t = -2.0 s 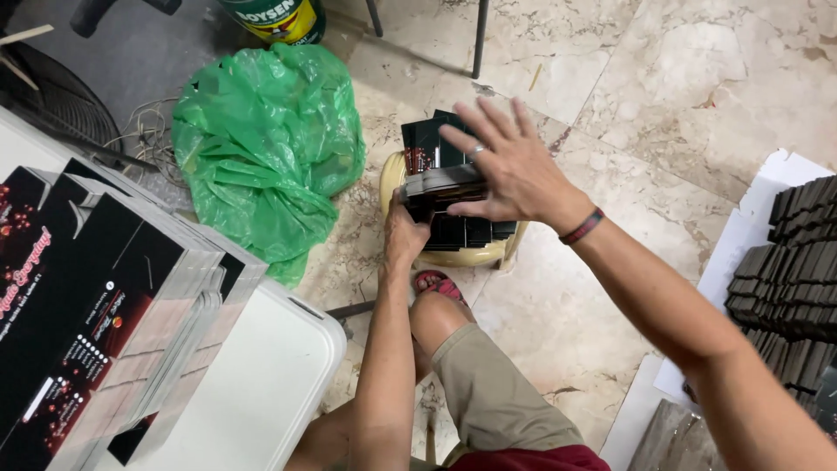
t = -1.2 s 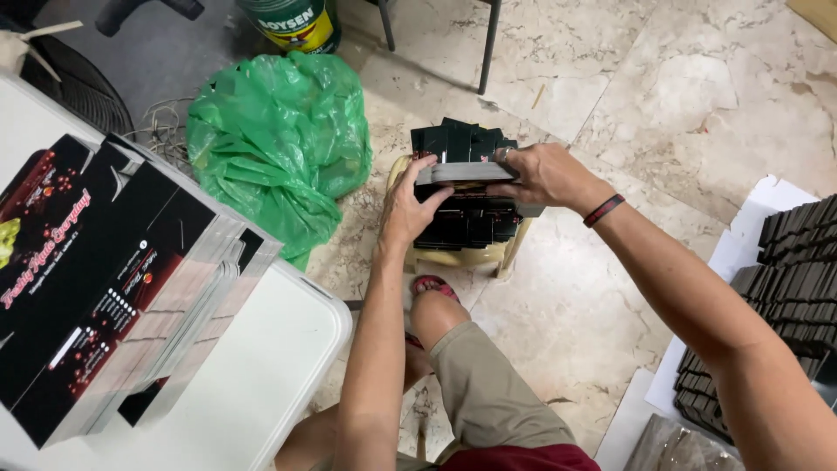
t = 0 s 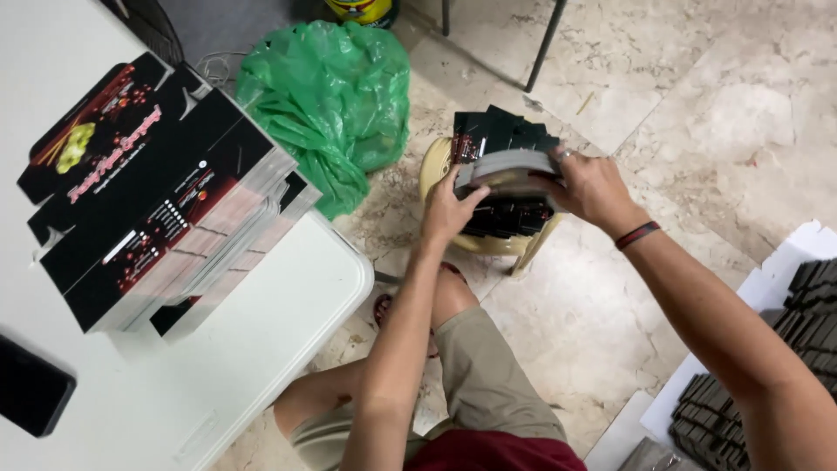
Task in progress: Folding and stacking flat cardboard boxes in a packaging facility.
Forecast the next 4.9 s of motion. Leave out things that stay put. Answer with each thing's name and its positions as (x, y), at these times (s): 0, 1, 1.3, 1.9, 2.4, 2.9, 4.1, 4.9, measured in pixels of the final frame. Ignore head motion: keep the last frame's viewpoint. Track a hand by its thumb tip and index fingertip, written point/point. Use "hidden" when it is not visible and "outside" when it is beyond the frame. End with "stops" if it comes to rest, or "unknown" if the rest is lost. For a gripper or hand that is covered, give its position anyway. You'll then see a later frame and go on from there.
bundle of flat black printed cardboard boxes: (510, 173) (441, 402) (382, 421) (367, 425) (368, 465) outside outside outside
left hand: (487, 197)/(469, 171) (399, 434)/(376, 379) (366, 450)/(345, 453) (371, 440)/(349, 417) outside/(337, 456) outside outside outside
right hand: (533, 183)/(550, 161) (480, 386)/(485, 352) (417, 430)/(421, 393) (382, 469)/(401, 402) (397, 456)/(440, 428) (370, 454)/(375, 343) outside/(347, 463) outside

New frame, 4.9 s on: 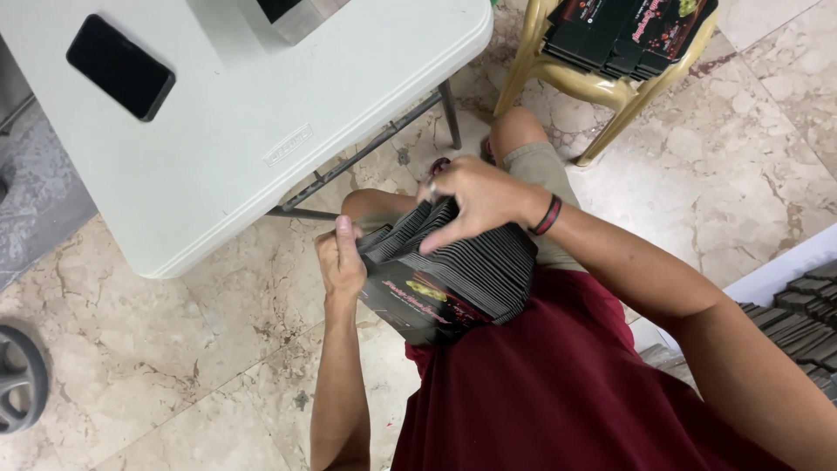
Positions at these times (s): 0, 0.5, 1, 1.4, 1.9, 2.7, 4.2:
bundle of flat black printed cardboard boxes: (445, 272) (437, 275) (439, 276) (437, 271) (439, 270) (440, 270) (428, 260)
left hand: (335, 220)/(363, 255) (322, 227)/(355, 263) (317, 236)/(353, 268) (317, 233)/(348, 268) (319, 234)/(351, 270) (323, 234)/(352, 268) (319, 227)/(350, 260)
right hand: (414, 250)/(422, 215) (486, 280)/(462, 259) (482, 258)/(454, 237) (475, 229)/(448, 220) (479, 259)/(453, 230) (475, 266)/(445, 231) (463, 250)/(439, 221)

